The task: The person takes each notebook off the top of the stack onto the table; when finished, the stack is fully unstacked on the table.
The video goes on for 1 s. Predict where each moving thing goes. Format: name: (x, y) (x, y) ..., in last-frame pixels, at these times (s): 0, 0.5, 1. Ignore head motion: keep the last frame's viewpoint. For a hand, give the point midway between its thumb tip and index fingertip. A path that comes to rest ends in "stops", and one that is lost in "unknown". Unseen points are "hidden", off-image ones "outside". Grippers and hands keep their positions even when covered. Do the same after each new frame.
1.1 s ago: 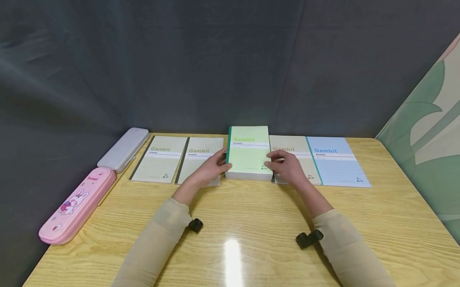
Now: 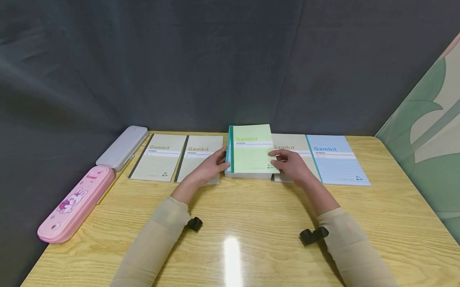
green Gambit notebook: (254, 147) (256, 148) (271, 150)
right hand: (275, 159) (280, 158) (296, 159)

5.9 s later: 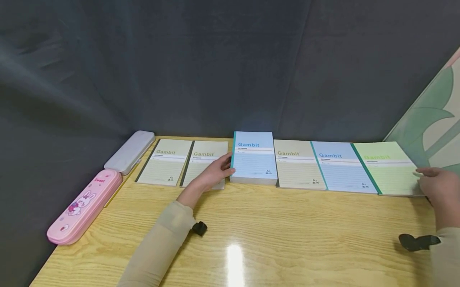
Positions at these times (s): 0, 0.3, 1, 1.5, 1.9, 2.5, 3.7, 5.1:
blue Gambit notebook: (254, 154) (254, 154) (254, 154) (254, 154) (254, 154) (254, 154) (260, 157) (315, 180)

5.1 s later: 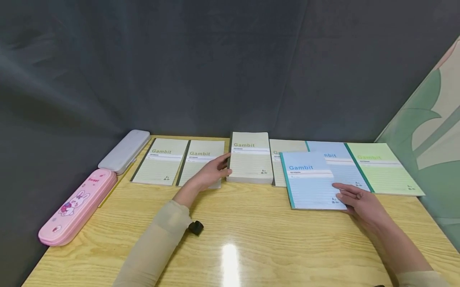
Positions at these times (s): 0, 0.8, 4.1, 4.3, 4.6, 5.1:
blue Gambit notebook: (310, 179) (340, 198) (419, 235) stops
right hand: (337, 189) (369, 211) unknown

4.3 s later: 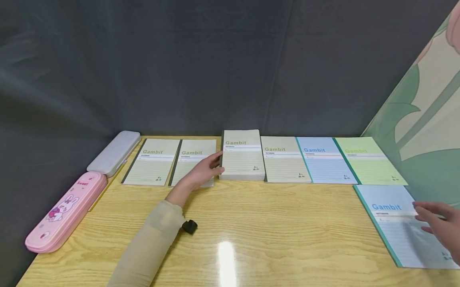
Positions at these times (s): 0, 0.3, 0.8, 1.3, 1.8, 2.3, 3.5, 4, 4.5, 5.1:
beige Gambit notebook with dark spine: (242, 151) (242, 151) (242, 151) (242, 151) (242, 151) (243, 152) (263, 164) (285, 180) (303, 197) (321, 210)
right hand: (418, 204) (371, 190) (307, 175) (275, 162) (265, 161) (266, 161) (287, 173) (309, 190) (329, 207) (349, 221)

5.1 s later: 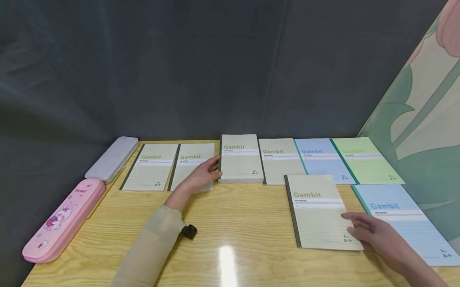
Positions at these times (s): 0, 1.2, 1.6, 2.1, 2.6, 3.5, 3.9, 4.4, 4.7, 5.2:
beige Gambit notebook with dark spine: (321, 210) (344, 223) stops
right hand: (349, 221) (372, 237) (376, 235) (380, 236) (372, 226) (335, 211) (298, 184) (269, 165) (261, 161) (261, 162)

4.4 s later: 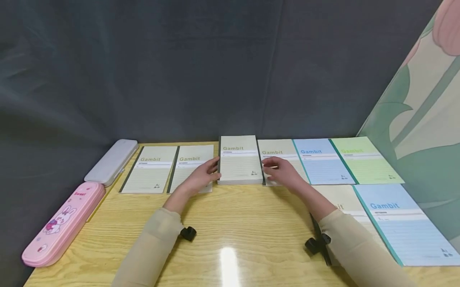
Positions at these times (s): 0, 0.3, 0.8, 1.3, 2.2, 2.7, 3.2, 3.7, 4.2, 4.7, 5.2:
beige Gambit notebook with dark spine: (240, 157) (240, 157) (239, 157) (241, 158) (256, 170) (267, 180) (277, 191) (286, 201) (289, 212) (289, 220) (289, 221)
right hand: (268, 166) (260, 162) (260, 163) (262, 162) (277, 175) (288, 184) (300, 197) (308, 210) (312, 220) (313, 229) (314, 229)

